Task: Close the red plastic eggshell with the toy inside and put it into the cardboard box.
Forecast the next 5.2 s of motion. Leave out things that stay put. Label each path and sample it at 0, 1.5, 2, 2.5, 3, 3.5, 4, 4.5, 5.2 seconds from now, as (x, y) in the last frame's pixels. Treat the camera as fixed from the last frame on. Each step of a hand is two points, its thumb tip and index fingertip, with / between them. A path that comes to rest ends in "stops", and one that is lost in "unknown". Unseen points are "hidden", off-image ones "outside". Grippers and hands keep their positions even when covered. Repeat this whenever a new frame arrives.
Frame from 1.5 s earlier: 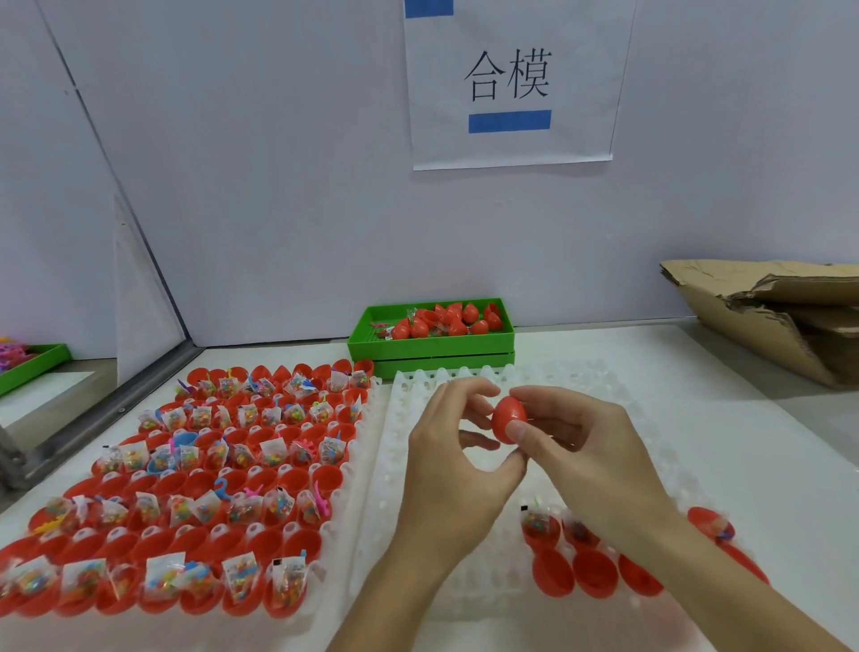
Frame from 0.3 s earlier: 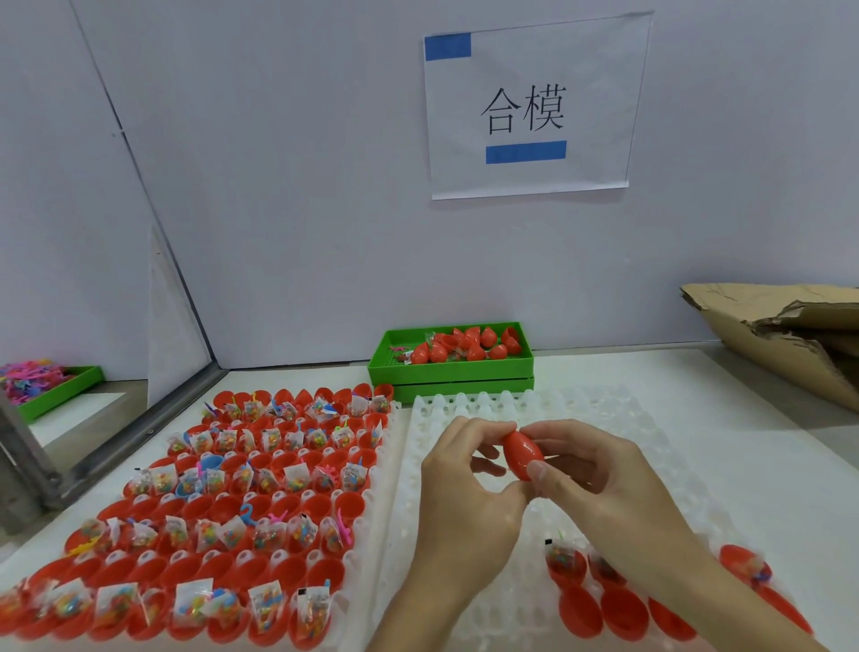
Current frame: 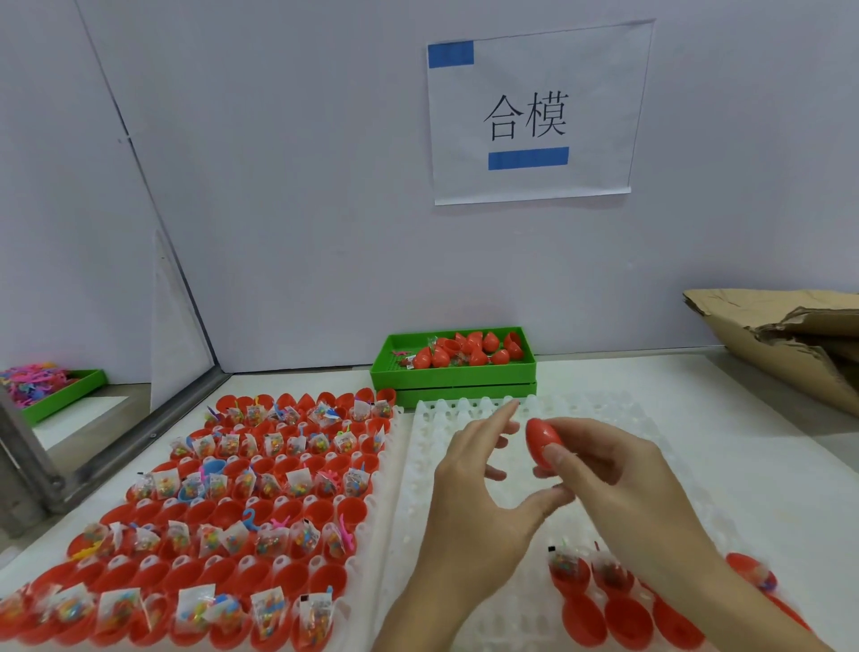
red plastic toy egg: (542, 441) (780, 294) hidden hidden hidden hidden hidden hidden hidden
red plastic eggshell with toy inside: (576, 596) (576, 596) (576, 596) (576, 596) (577, 594) (564, 551) (567, 501) (565, 487) (573, 497)
left hand: (576, 484)/(525, 397) (507, 437)/(517, 413) (497, 465)/(522, 471) (532, 499)/(554, 507) (527, 498)/(549, 505) (523, 485)/(544, 483) (546, 490)/(557, 460) (545, 495)/(562, 463) (549, 498)/(565, 466)
right hand: (541, 448)/(535, 428) (731, 312)/(735, 287) (655, 431)/(633, 432) (591, 523)/(572, 515) (580, 589)/(531, 529) (565, 549)/(536, 498) (574, 509)/(547, 440) (573, 478)/(556, 462) (578, 485)/(564, 470)

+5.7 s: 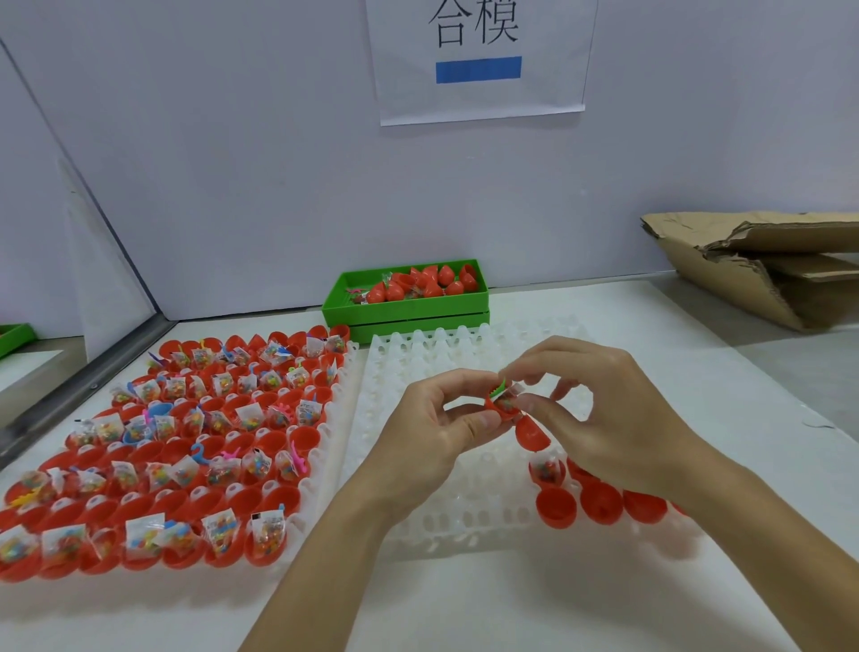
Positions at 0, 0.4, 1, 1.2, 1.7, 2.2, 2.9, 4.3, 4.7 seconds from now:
red plastic eggshell with toy inside: (515, 414) (515, 413) (518, 424) (516, 416) (516, 411) (517, 412) (514, 407) (504, 370) (508, 382)
left hand: (493, 418)/(508, 384) (493, 417)/(509, 385) (502, 423)/(514, 391) (502, 418)/(511, 388) (502, 413)/(508, 381) (509, 412)/(509, 378) (503, 391)/(502, 383) (482, 374)/(482, 362) (491, 380)/(494, 371)
right hand: (515, 399)/(495, 375) (518, 400)/(498, 385) (514, 408)/(490, 397) (522, 396)/(503, 351) (518, 395)/(501, 384) (511, 395)/(500, 383) (509, 400)/(497, 354) (518, 386)/(516, 345) (520, 404)/(501, 358)

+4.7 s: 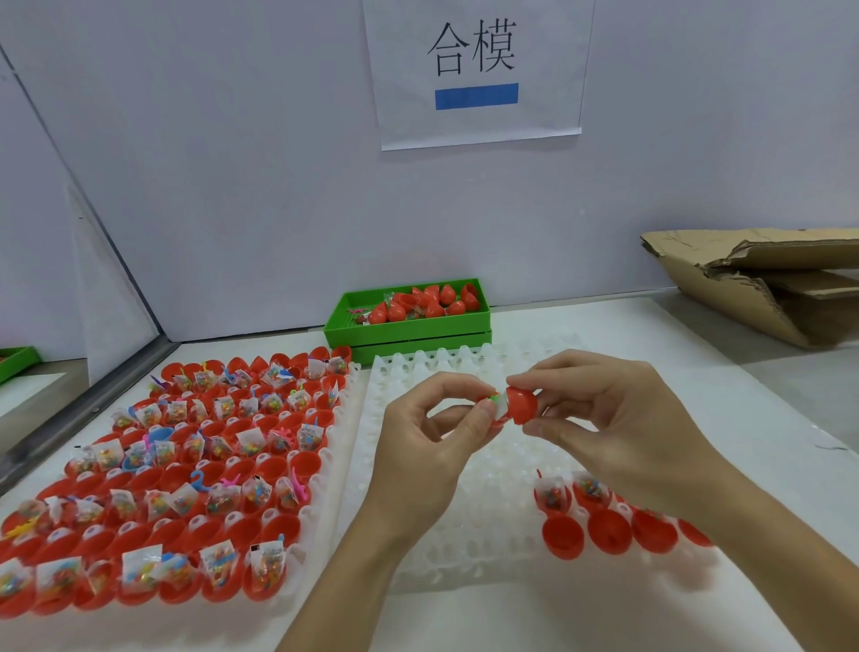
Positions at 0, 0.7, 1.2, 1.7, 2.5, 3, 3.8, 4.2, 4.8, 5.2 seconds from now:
red plastic eggshell with toy inside: (511, 406) (505, 410) (501, 406) (501, 400) (498, 408) (495, 412) (490, 399) (494, 404) (501, 403) (492, 397)
left hand: (494, 404)/(497, 396) (504, 417)/(505, 394) (512, 419)/(500, 376) (513, 412)/(503, 374) (513, 424)/(501, 383) (505, 429)/(502, 390) (506, 409)/(494, 375) (507, 422)/(500, 380) (509, 421)/(508, 375) (504, 415)/(499, 374)
right hand: (524, 429)/(503, 383) (518, 428)/(498, 383) (514, 421)/(494, 380) (512, 409)/(501, 388) (511, 422)/(503, 384) (510, 418)/(494, 389) (500, 403)/(492, 377) (502, 410)/(497, 388) (511, 408)/(502, 386) (474, 417)/(470, 380)

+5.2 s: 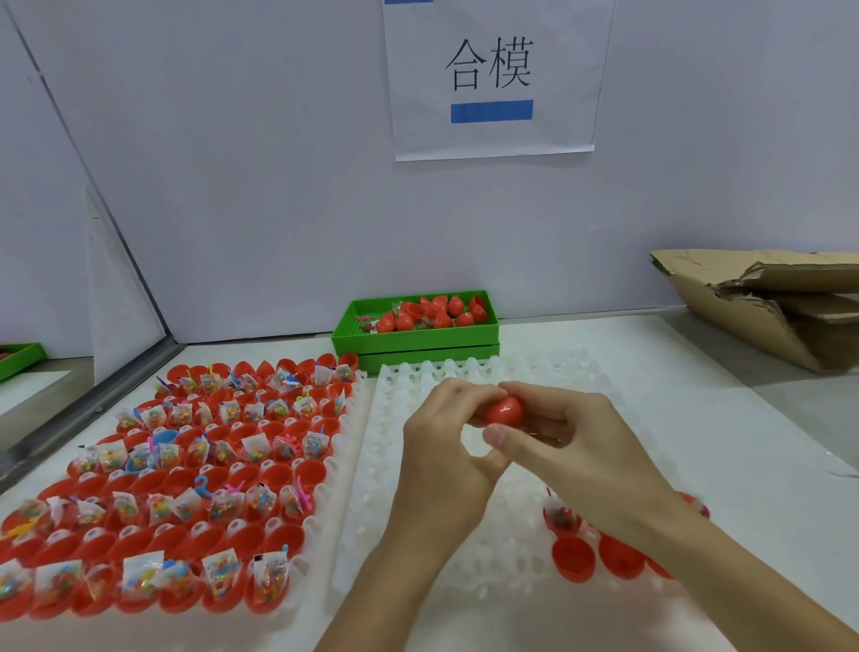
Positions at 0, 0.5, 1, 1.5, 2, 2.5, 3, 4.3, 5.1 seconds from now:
red plastic eggshell with toy inside: (503, 411) (511, 402) (510, 400) (521, 403) (525, 412) (522, 415) (525, 420) (518, 417) (519, 417)
left hand: (515, 430)/(510, 389) (544, 410)/(523, 368) (537, 402)/(525, 372) (530, 424)/(529, 384) (525, 436)/(530, 391) (514, 438)/(529, 393) (524, 444)/(534, 384) (526, 418)/(515, 374) (538, 446)/(519, 374)
right hand: (485, 432)/(482, 393) (502, 407)/(487, 379) (500, 408)/(485, 383) (537, 368)/(478, 395) (534, 369)/(480, 411) (527, 388)/(477, 416) (531, 400)/(484, 419) (501, 457)/(487, 393) (525, 394)/(479, 409)

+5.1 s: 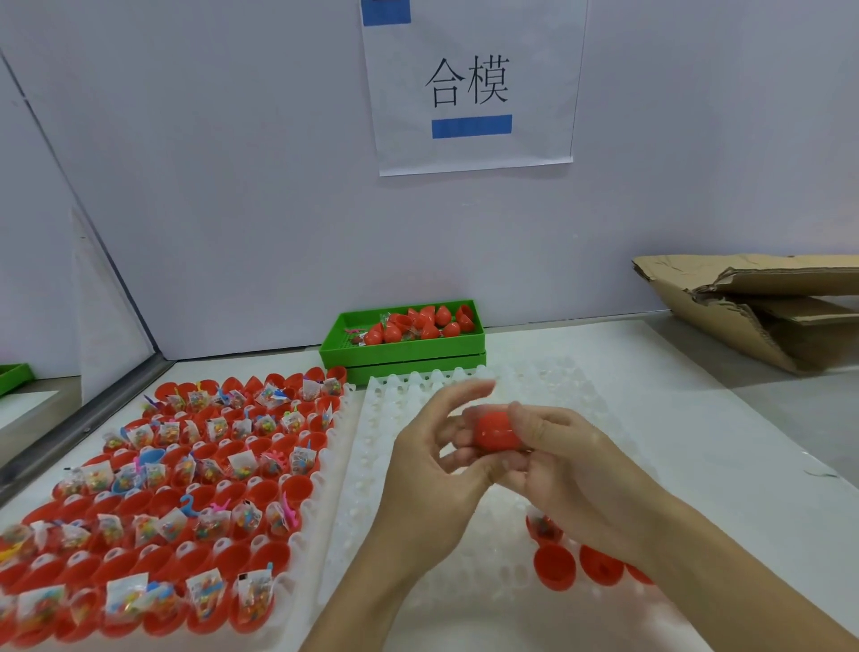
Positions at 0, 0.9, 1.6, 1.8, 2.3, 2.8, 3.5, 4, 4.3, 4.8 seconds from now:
red plastic eggshell with toy inside: (498, 428) (487, 428) (494, 432) (498, 436) (496, 435) (500, 408) (498, 412) (508, 399) (498, 424) (500, 407)
left hand: (518, 455)/(498, 385) (496, 445)/(485, 393) (491, 447)/(498, 406) (480, 447)/(492, 401) (480, 441)/(518, 407) (490, 423)/(517, 373) (527, 430)/(494, 377) (519, 412)/(487, 364) (484, 409)/(487, 401) (481, 405)/(530, 413)
right hand: (501, 406)/(459, 421) (494, 419)/(489, 404) (493, 430)/(492, 421) (495, 432)/(493, 424) (486, 426)/(489, 429) (510, 373)/(464, 404) (496, 417)/(474, 395) (487, 428)/(487, 366) (477, 459)/(475, 391) (506, 404)/(473, 381)

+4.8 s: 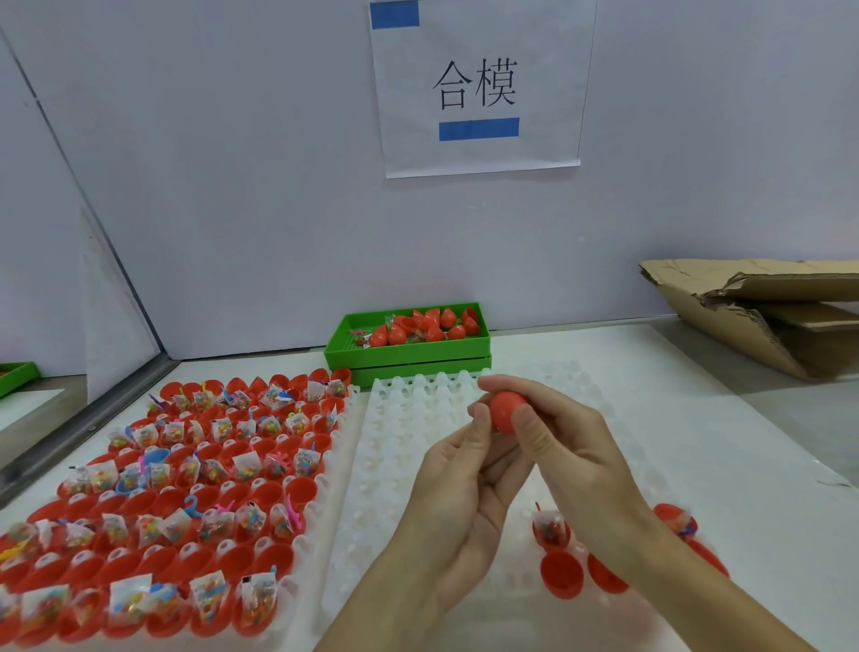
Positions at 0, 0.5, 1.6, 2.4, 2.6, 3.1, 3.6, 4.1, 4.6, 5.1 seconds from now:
red plastic eggshell with toy inside: (507, 411) (499, 423) (505, 428) (506, 441) (505, 431) (473, 408) (474, 408) (505, 406) (485, 421) (618, 275)
left hand: (488, 409)/(537, 417) (538, 420)/(535, 402) (539, 441)/(519, 412) (475, 451)/(492, 412) (505, 441)/(523, 419) (478, 414)/(475, 402) (474, 408)/(501, 415) (518, 433)/(483, 377) (508, 447)/(497, 403) (513, 440)/(486, 381)
right hand: (514, 408)/(480, 384) (501, 417)/(471, 412) (510, 409)/(501, 404) (526, 442)/(494, 424) (521, 436)/(490, 419) (530, 408)/(512, 374) (488, 445)/(485, 394) (517, 408)/(500, 373) (470, 452)/(480, 412) (612, 275)/(605, 282)

